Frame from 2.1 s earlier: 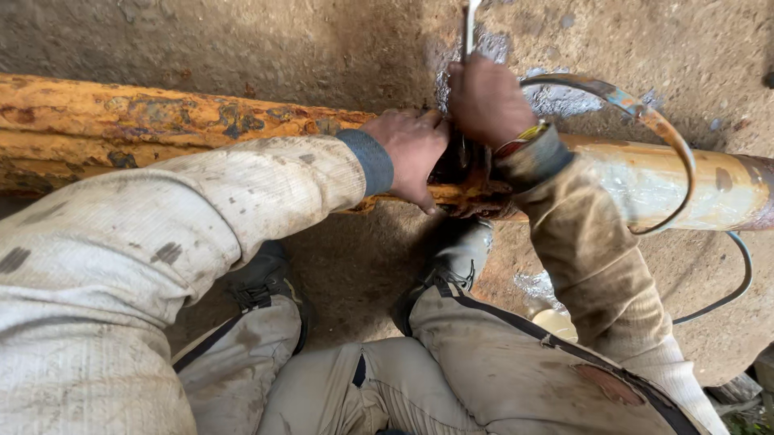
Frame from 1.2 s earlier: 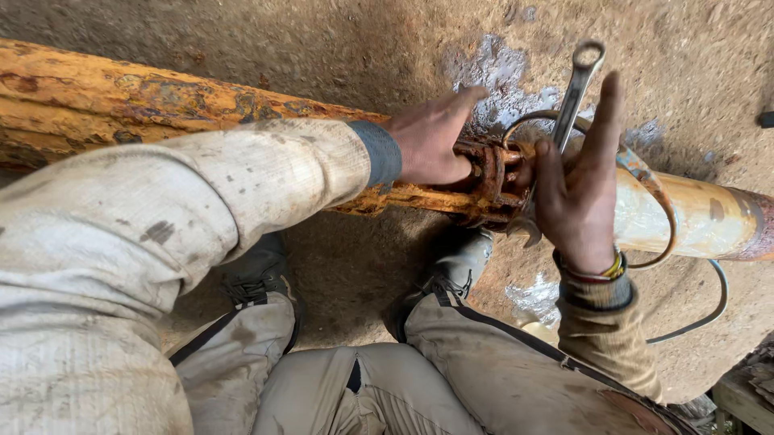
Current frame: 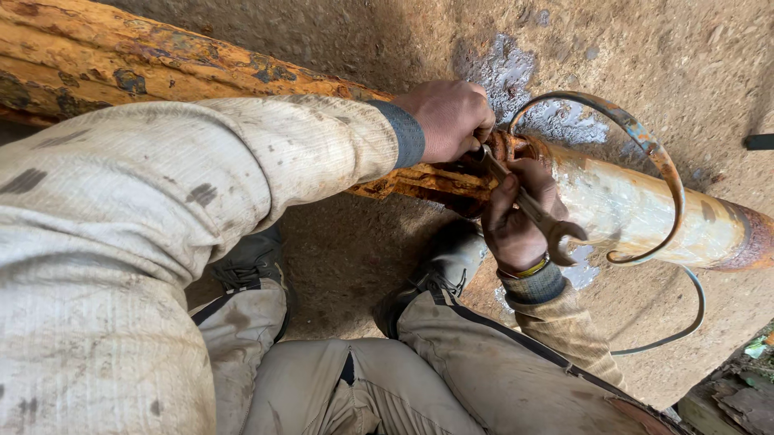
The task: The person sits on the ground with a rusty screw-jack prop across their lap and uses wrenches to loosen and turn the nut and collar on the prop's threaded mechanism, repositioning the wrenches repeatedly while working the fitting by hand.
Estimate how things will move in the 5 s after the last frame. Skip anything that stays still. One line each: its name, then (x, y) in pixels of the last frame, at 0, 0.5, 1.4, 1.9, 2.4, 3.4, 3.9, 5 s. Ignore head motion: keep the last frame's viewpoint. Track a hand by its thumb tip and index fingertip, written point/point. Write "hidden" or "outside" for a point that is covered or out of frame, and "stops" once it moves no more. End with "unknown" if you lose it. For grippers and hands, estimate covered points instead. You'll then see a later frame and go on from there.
steel combination wrench: (530, 203) (545, 78) (635, 116) (595, 111) (625, 130) (583, 174) (426, 197) (472, 49)
long rusty orange and grey cylindrical prop: (493, 175) (498, 176) (480, 171) (469, 157) (467, 158) (474, 171) (483, 166) (470, 172)
left hand: (475, 152)/(474, 141) (472, 129)/(471, 117) (473, 146)/(473, 145) (470, 125)/(482, 123) (453, 125)/(456, 112) (434, 138)/(442, 120) (432, 143)/(463, 128) (496, 44)/(457, 36)
right hand: (516, 173)/(519, 161) (515, 88)/(508, 100) (638, 108)/(599, 120) (603, 104)/(569, 101) (625, 127)/(593, 123) (552, 168)/(555, 154) (429, 208)/(416, 187) (469, 79)/(485, 74)

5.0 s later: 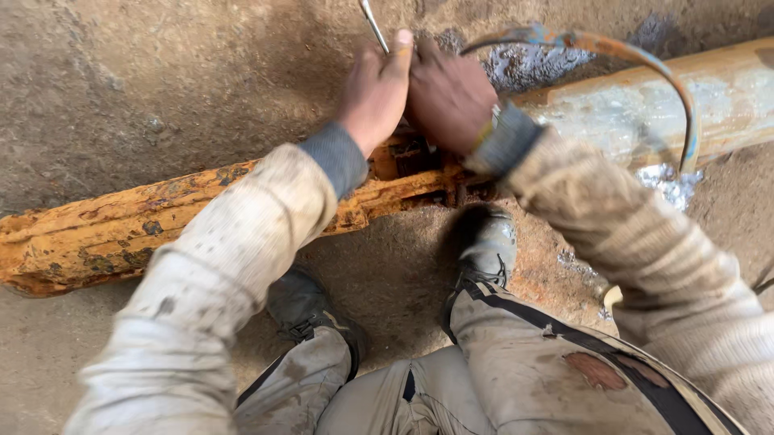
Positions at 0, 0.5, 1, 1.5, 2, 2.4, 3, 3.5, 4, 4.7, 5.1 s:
steel combination wrench: (389, 60) (400, 93) (384, 125) (392, 198) (394, 89) (348, 85) (393, 189) (385, 89) (383, 149) (392, 92) (337, 82)
left hand: (403, 45)/(376, 56) (396, 59)/(405, 85) (400, 115)/(405, 127) (408, 190)/(403, 179) (397, 56)/(393, 77) (354, 65)/(358, 70) (414, 174)/(400, 178) (384, 67)/(361, 59) (404, 141)/(399, 147) (393, 74)/(370, 60) (351, 73)/(346, 60)
right hand: (402, 85)/(414, 73) (482, 119)/(489, 105) stops

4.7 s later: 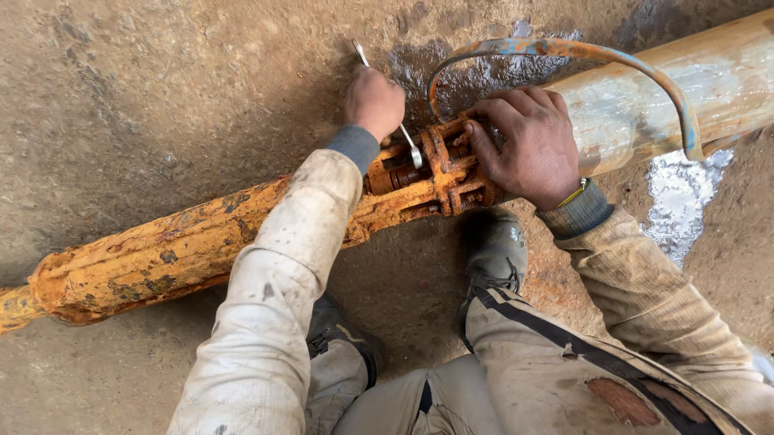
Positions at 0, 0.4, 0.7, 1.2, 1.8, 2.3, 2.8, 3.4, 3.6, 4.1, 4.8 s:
steel combination wrench: (389, 106) (331, 105) (366, 147) (391, 179) (367, 108) (376, 176) (393, 206) (375, 113) (327, 107) (395, 217) (403, 230)
left hand: (387, 89)/(365, 79) (342, 95)/(337, 83) (387, 144)/(379, 143) (403, 157)/(396, 160) (370, 88)/(362, 89) (394, 166)/(388, 169) (416, 194)/(401, 193) (373, 96)/(364, 91) (335, 87)/(331, 78) (413, 200)/(399, 208) (423, 228)/(414, 231)

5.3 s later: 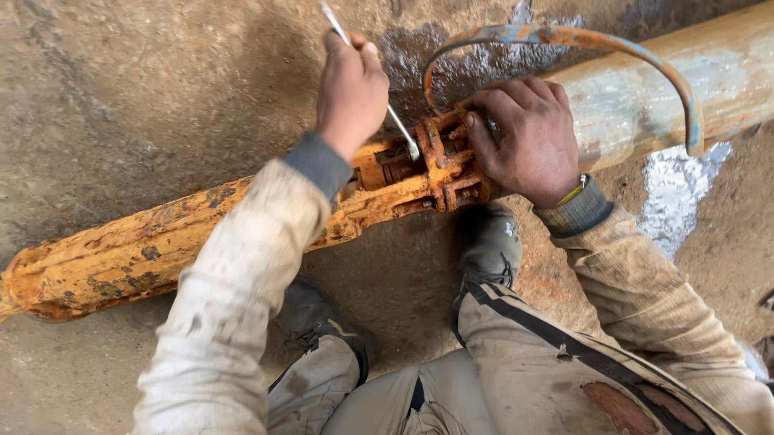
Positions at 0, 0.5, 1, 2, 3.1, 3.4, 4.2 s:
steel combination wrench: (370, 82) (334, 81) (377, 209) (400, 220) (365, 83) (351, 69) (531, 77)
long rusty orange and grey cylindrical prop: (435, 166) (435, 162) (434, 163) (435, 163) (437, 163) (433, 161) (450, 160)
left hand: (370, 61)/(364, 57) (339, 48)/(338, 43) (395, 194)/(384, 198) (421, 212)/(407, 216) (335, 108)/(337, 100) (372, 170)/(357, 155) (410, 142)/(399, 153)
right hand: (474, 118)/(474, 104) (470, 114)/(474, 103) (472, 117)/(472, 103) (473, 117)/(472, 103) (372, 98)/(402, 116) (341, 68)/(336, 88) (514, 123)/(513, 67)

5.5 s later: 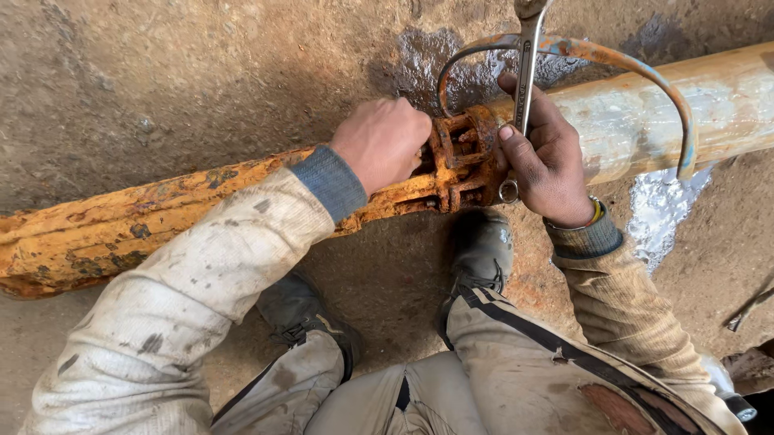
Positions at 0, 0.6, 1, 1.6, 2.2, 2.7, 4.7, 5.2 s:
steel combination wrench: (521, 97) (525, 105) (523, 108) (519, 101) (514, 101) (513, 98) hidden (491, 106)
long rusty orange and grey cylindrical prop: (445, 166) (449, 165) (446, 166) (446, 165) (441, 167) (440, 166) (410, 213) (449, 198)
left hand: (401, 151)/(393, 152) (408, 152)/(400, 156) (401, 156)/(395, 160) (412, 151)/(402, 136) (409, 167)/(390, 154) (389, 135)/(368, 133) (368, 273)/(349, 212) (379, 258)/(368, 188)

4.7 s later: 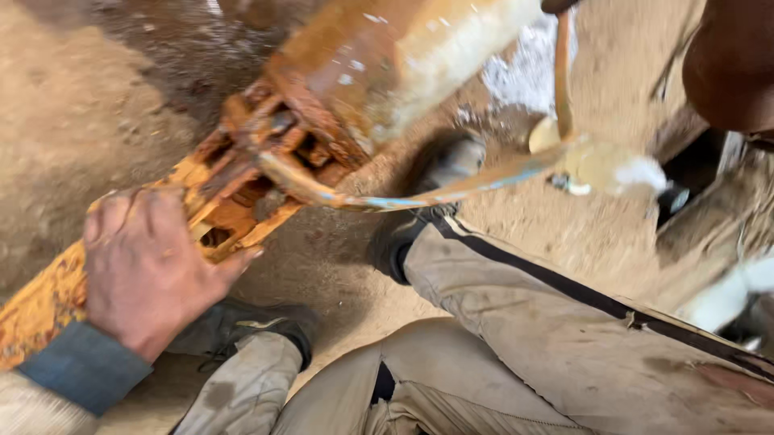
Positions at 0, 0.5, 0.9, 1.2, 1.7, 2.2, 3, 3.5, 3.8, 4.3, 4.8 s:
steel combination wrench: hidden outside (77, 31) (233, 54) (347, 191) (283, 157) (323, 156) (318, 51) (275, 48) outside outside
long rusty orange and grey cylindrical prop: (266, 157) (282, 127) (274, 126) (291, 126) (319, 169) (315, 162) (318, 154) (329, 132) (314, 128) (313, 115) (310, 99)
left hand: (251, 255)/(178, 203) (260, 227)/(183, 160) (248, 222)/(174, 151) (257, 216)/(208, 168) (301, 222)/(282, 209) (300, 221)/(277, 204) (352, 160)/(267, 134) (336, 107)/(279, 126) (320, 82)/(280, 129) (299, 55)/(268, 117) (285, 16)/(270, 89)

